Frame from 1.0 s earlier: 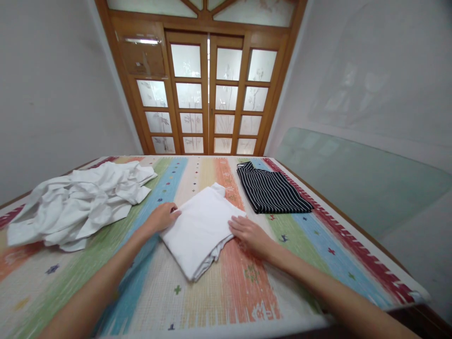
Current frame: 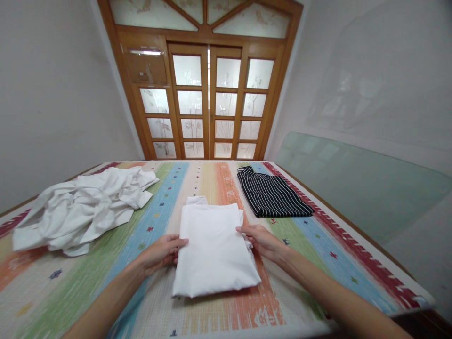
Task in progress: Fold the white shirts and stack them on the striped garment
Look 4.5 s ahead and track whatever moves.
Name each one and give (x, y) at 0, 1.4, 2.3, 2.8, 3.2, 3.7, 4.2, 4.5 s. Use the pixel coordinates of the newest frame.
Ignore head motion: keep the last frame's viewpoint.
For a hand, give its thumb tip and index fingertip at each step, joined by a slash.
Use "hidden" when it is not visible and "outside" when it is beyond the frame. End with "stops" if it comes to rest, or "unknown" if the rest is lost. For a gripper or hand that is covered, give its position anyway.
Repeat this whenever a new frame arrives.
folded white shirt: (214, 249) (276, 191) (276, 190) (275, 189) (281, 189) (275, 193) stops
white button-up shirt: (102, 197) (102, 197) (102, 197) (102, 197) (102, 197) (102, 197) (107, 195) (111, 195)
left hand: (191, 242)/(189, 242) (261, 203)/(254, 195) (262, 212)/(261, 198) (264, 205)/(260, 199) (262, 211)/(263, 203) (172, 193)/(171, 185) (110, 189)/(106, 196) (122, 181)/(120, 186)
right hand: (236, 231)/(237, 233) (285, 195)/(288, 190) (289, 197)/(290, 191) (291, 198)/(293, 192) (254, 194)/(251, 187) (250, 205)/(251, 192) (247, 200)/(249, 193) (225, 199)/(222, 193)

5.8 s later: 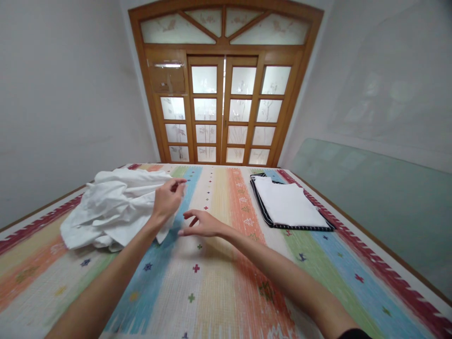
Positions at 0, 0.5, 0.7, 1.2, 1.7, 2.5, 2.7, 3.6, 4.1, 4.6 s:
white button-up shirt: (134, 200) (159, 198) (181, 193) (196, 203) (201, 201) (202, 208) (200, 210) (203, 217) (202, 216) (209, 219)
left hand: (183, 184)/(186, 182) (192, 193)/(200, 178) (184, 193)/(183, 169) (179, 206)/(174, 183) (199, 211)/(197, 209) (168, 199)/(164, 207) (176, 222)/(170, 218) (220, 237)/(217, 239) (186, 219)/(187, 218) (187, 224)/(188, 227)
right hand: (179, 235)/(181, 219) (225, 185)/(226, 190) (248, 168)/(249, 173) (259, 179)/(259, 179) (241, 219)/(248, 218) (266, 179)/(266, 176) (255, 197)/(261, 198) (252, 155)/(250, 156) (263, 200)/(262, 196) (276, 144)/(278, 150)

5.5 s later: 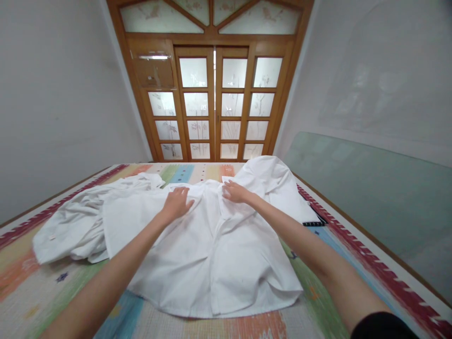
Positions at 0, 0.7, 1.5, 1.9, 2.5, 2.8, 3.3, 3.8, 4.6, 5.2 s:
white button-up shirt: (210, 240) (213, 244) (212, 236) (210, 238) (208, 236) (208, 237) (208, 228) (210, 228) (207, 230) (205, 231)
left hand: (192, 202)/(189, 192) (200, 188)/(197, 185) (171, 165)/(170, 169) (180, 200)/(177, 198) (191, 188)/(186, 194) (189, 189)/(186, 187) (185, 169)/(183, 168) (197, 165)/(193, 164) (177, 204)/(172, 202) (130, 236)/(117, 232)
right hand: (224, 196)/(222, 190) (225, 204)/(222, 199) (225, 205)/(228, 197) (223, 191)/(222, 190) (218, 179)/(216, 182) (216, 185)/(213, 180) (225, 174)/(228, 174) (211, 189)/(211, 190) (215, 192)/(215, 188) (266, 282)/(254, 248)

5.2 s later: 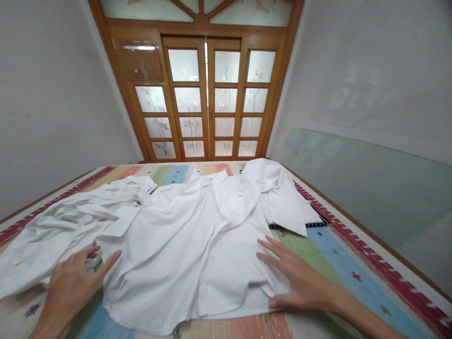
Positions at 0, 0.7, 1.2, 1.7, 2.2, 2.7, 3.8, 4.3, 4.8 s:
white button-up shirt: (203, 240) (212, 247) (220, 253) (217, 251) (215, 249) (216, 247) (216, 237) (213, 236) (216, 239)
left hand: (117, 252)/(102, 248) (119, 248)/(105, 253) (194, 332)/(204, 323) (165, 233)/(167, 223) (129, 188)/(125, 192) (96, 175)/(70, 172) (182, 188)/(182, 188) (159, 183)/(158, 184) (212, 193)/(207, 199)
right hand: (273, 295)/(258, 256) (314, 288)/(289, 274) (258, 255)/(245, 250) (196, 234)/(197, 218) (204, 208)/(200, 199) (215, 201)/(216, 195) (221, 202)/(220, 207) (215, 205)/(217, 203) (222, 198)/(214, 195)

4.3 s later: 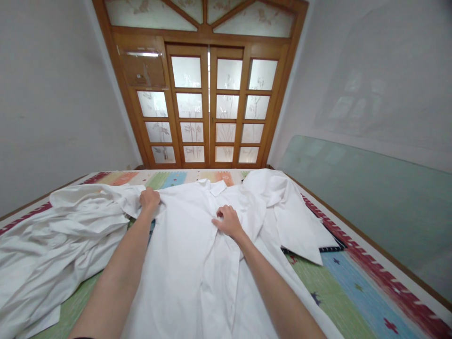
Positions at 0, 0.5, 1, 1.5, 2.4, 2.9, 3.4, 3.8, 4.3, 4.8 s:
white button-up shirt: (210, 256) (214, 261) (212, 266) (213, 266) (216, 278) (216, 288) (215, 291) (215, 288) stops
left hand: (152, 193)/(152, 194) (211, 206)/(205, 212) (202, 226)/(196, 231) (202, 224)/(203, 218) (137, 314)/(118, 331) (112, 326)/(101, 330) (171, 319)/(155, 336) outside outside outside
right hand: (214, 220)/(217, 218) (222, 213)/(214, 208) (216, 214)/(214, 206) (215, 212)/(214, 204) (299, 296)/(314, 308) (319, 302)/(338, 317) (278, 283)/(286, 293) (230, 264)/(233, 256) (225, 240)/(227, 246) (229, 224)/(232, 232)

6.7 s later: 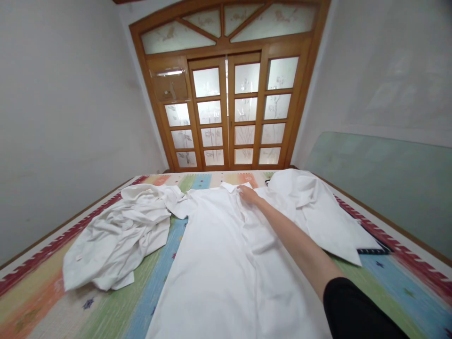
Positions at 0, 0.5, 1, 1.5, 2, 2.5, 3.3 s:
white button-up shirt: (240, 256) (239, 256) (241, 254) (243, 252) (240, 248) (240, 244) (240, 243)

